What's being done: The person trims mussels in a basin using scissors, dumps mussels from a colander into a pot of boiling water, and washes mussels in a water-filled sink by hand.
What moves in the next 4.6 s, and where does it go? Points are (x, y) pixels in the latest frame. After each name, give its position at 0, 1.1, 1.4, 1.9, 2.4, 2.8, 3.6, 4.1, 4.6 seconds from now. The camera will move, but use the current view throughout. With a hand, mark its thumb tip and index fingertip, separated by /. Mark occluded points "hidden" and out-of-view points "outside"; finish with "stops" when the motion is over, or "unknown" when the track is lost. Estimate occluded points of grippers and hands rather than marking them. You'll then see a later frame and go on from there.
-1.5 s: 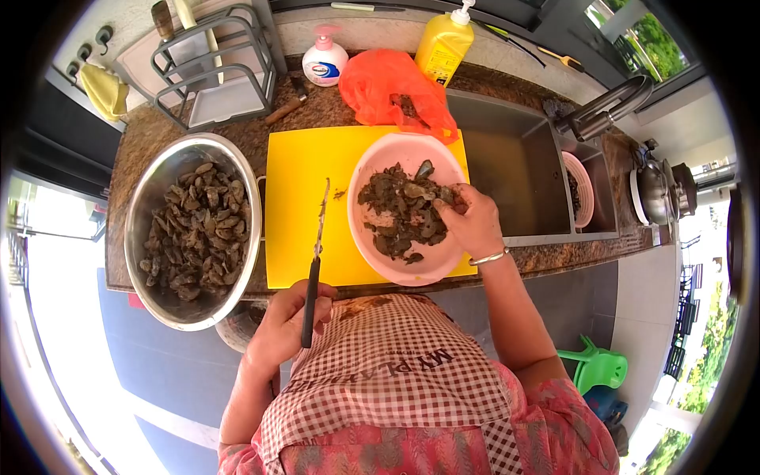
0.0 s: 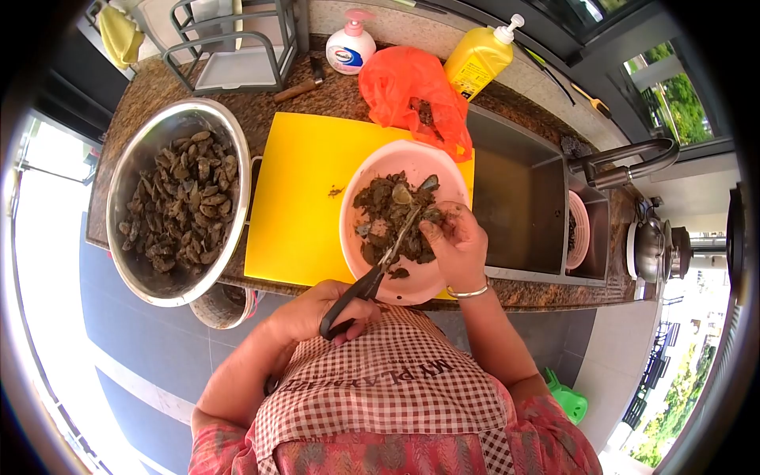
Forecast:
black-handled kitchen scissors: (379, 270) (373, 264) (364, 267) (360, 277) (378, 274) (379, 271) (382, 263) (404, 258) (363, 245)
muddy mussel: (433, 216) (419, 229) (441, 216) (443, 210) (438, 220) (435, 218) (441, 209) (450, 215) (537, 217)
left hand: (373, 306)/(375, 324) (366, 302)/(372, 317) (344, 315)/(355, 330) (350, 319)/(354, 328) (365, 313)/(345, 313) (365, 308)/(343, 299) (370, 303)/(373, 317) (379, 279)/(389, 309) (338, 277)/(368, 303)
right hand: (424, 224)/(433, 208) (422, 234)/(427, 215) (449, 221)/(443, 208) (448, 215)/(443, 201) (441, 228)/(438, 208) (439, 232)/(433, 203) (446, 206)/(444, 200) (455, 218)/(457, 212) (536, 214)/(538, 212)

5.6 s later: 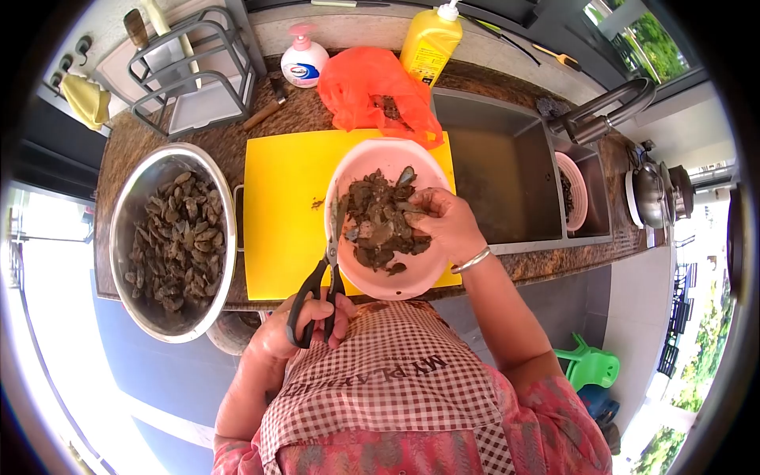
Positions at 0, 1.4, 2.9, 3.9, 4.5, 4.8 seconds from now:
black-handled kitchen scissors: (330, 258) (338, 279) (330, 262) (323, 263) stops
muddy mussel: (411, 209) (398, 220) (488, 187) hidden hidden hidden
left hand: (327, 302)/(349, 312) (326, 325)/(324, 321) (327, 300)/(327, 310) (310, 300)/(326, 320) stops
right hand: (407, 216)/(410, 205) (402, 225)/(396, 215) (484, 191)/(487, 179) (381, 221)/(383, 220) (371, 210)/(374, 206) (369, 224)/(369, 214)

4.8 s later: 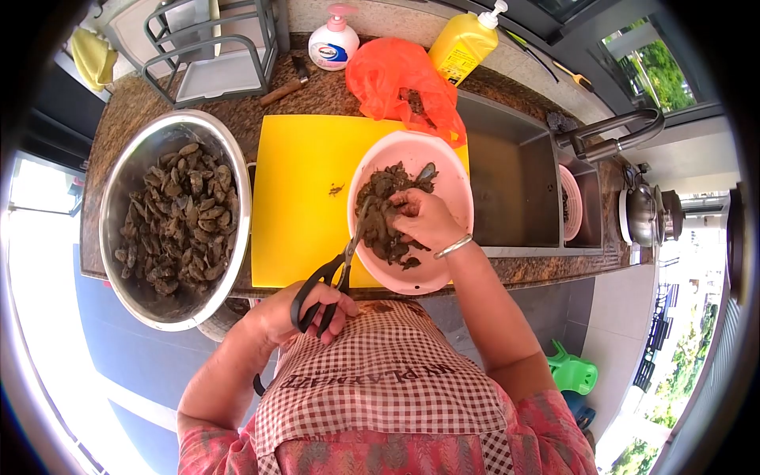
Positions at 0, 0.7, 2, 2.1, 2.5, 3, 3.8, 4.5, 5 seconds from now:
black-handled kitchen scissors: (348, 253) (372, 256) (373, 257) (365, 247) (368, 257) (369, 250) (370, 252) (348, 248) (358, 262)
muddy mussel: (389, 211) (406, 212) (411, 224) (407, 225) (412, 211) (407, 213) (403, 228) hidden hidden
left hand: (335, 289)/(352, 313) (368, 295)/(365, 311) (368, 295)/(359, 311) (365, 286)/(363, 308) (343, 296)/(351, 323) (359, 290)/(370, 307) (363, 291)/(365, 302) (344, 291)/(353, 302) (344, 305)/(351, 318)
right hand: (392, 216)/(391, 206) (407, 211)/(409, 205) (414, 220)/(412, 217) (414, 222)/(409, 218) (426, 210)/(422, 206) (416, 218)/(414, 213) (410, 227)/(407, 217) (407, 218)/(422, 202) (417, 215)/(415, 200)

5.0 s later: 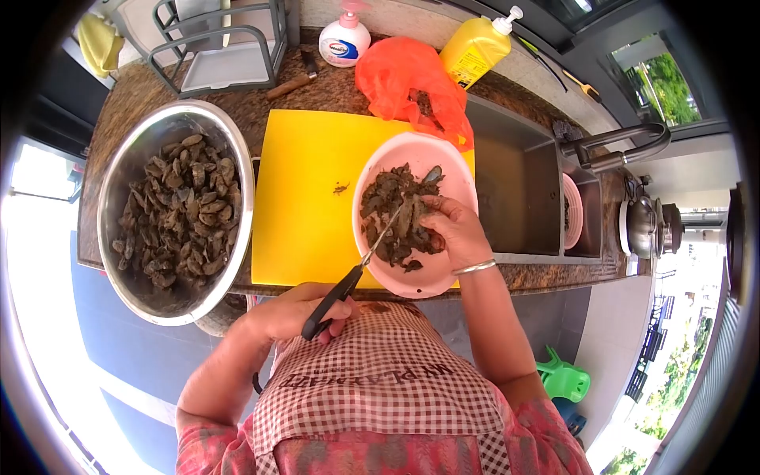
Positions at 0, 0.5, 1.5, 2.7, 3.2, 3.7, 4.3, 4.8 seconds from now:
black-handled kitchen scissors: (362, 264) (378, 262) (374, 253) (356, 248) (357, 254) (374, 266) (372, 267) (372, 258)
muddy mussel: (412, 213) (426, 209) (427, 209) (502, 211) hidden hidden hidden hidden
muddy mussel: hidden hidden hidden hidden (418, 217) (427, 201) (425, 211) (429, 214)
left hand: (347, 307)/(353, 320) (367, 300)/(368, 314) (367, 297)/(363, 311) (355, 285)/(357, 299) (356, 294)/(355, 306) (356, 310)/(345, 298) (356, 310)/(348, 304) (357, 295)/(345, 301)
right hand: (422, 219)/(421, 203) (424, 220)/(432, 202) (435, 220)/(426, 205) (478, 207)/(488, 195) (414, 233)/(415, 222) (433, 206)/(425, 203) (430, 218)/(423, 208) (440, 216)/(431, 208)

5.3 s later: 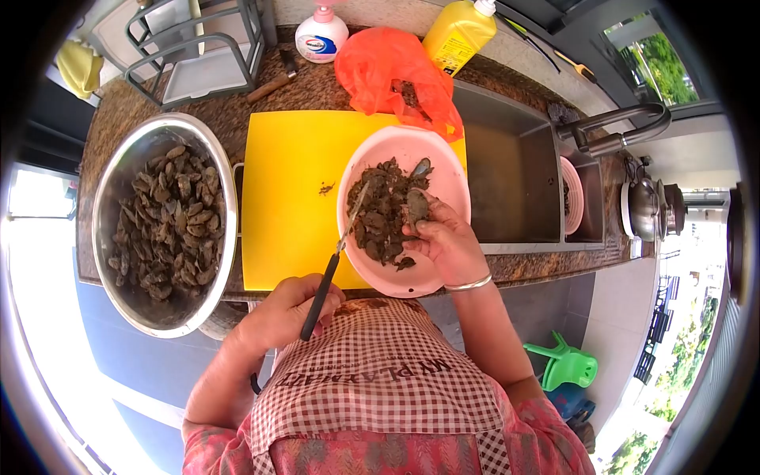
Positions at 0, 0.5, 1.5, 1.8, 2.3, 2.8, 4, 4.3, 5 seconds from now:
black-handled kitchen scissors: (337, 252) (352, 267) (354, 274) (355, 269) (347, 262) (358, 267) (355, 276) (352, 277) (336, 259)
muddy mussel: (417, 208) (406, 230) (405, 229) (407, 225) (410, 228) (412, 238) (421, 246) (418, 251) (489, 199)
left hand: (335, 297)/(338, 303) (326, 304)/(308, 289) (334, 309)/(316, 302) (336, 306)/(317, 298) (334, 303)/(316, 296) (339, 303)/(319, 297) (325, 308)/(309, 289) (318, 307)/(305, 294) (328, 302)/(322, 292)
right hand: (423, 220)/(417, 202) (418, 235)/(411, 217) (409, 247)/(396, 227) (405, 242)/(395, 233) (406, 245)/(403, 235) (409, 251)/(409, 247) (426, 252)/(427, 260) (429, 253)/(428, 262) (482, 208)/(490, 191)

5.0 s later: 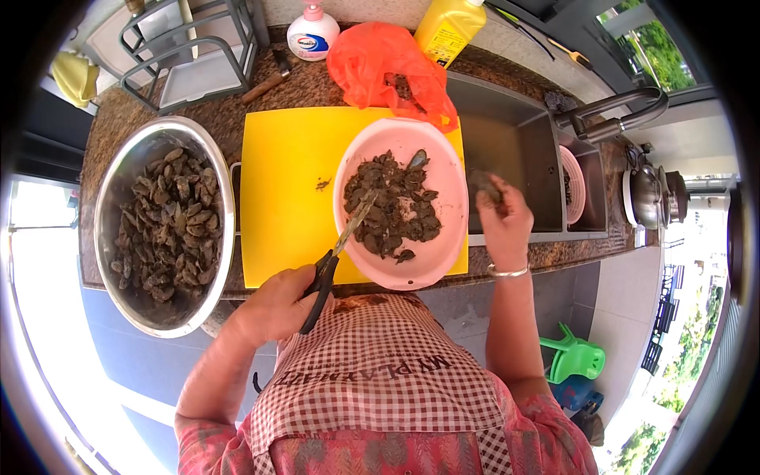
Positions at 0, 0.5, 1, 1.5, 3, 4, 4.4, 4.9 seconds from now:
muddy mussel: hidden hidden hidden hidden (389, 187) (420, 206) (424, 205) hidden
left hand: (326, 296)/(321, 286) (329, 300)/(326, 292) (322, 306)/(320, 296) (322, 297)/(325, 289) (330, 302)/(326, 296) (344, 298)/(344, 296) stops
right hand: (480, 198)/(487, 180) (383, 225)/(384, 214) (414, 211)/(415, 185) (389, 200)/(382, 177) (394, 193)/(396, 180) (412, 228)/(426, 193) (418, 208)/(425, 190) (479, 185)/(480, 174)

